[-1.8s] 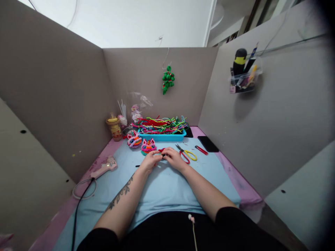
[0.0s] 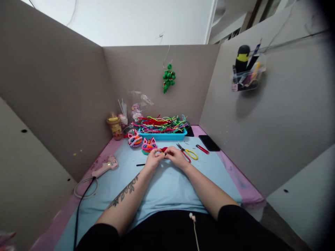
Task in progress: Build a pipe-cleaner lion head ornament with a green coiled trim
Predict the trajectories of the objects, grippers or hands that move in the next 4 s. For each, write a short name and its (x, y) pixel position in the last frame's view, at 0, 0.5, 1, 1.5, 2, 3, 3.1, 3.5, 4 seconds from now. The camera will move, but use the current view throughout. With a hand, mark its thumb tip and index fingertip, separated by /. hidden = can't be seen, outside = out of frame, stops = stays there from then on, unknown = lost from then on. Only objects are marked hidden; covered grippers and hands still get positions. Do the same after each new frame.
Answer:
small black pipe-cleaner coil: (165, 154) (163, 153) (164, 154) (165, 154) (164, 154) (160, 166) stops
left hand: (167, 154)/(161, 152) (164, 153)/(157, 149) (165, 153)/(160, 149) (164, 154)/(159, 150) (163, 153)/(159, 148) (158, 155)/(160, 155) (158, 155)/(159, 155) (143, 144)/(139, 142) (135, 132)/(133, 132)
right hand: (165, 155)/(165, 155) (165, 155)/(162, 151) (165, 155)/(163, 153) (164, 156)/(164, 156) (164, 155)/(164, 154) (163, 167)/(160, 165) stops

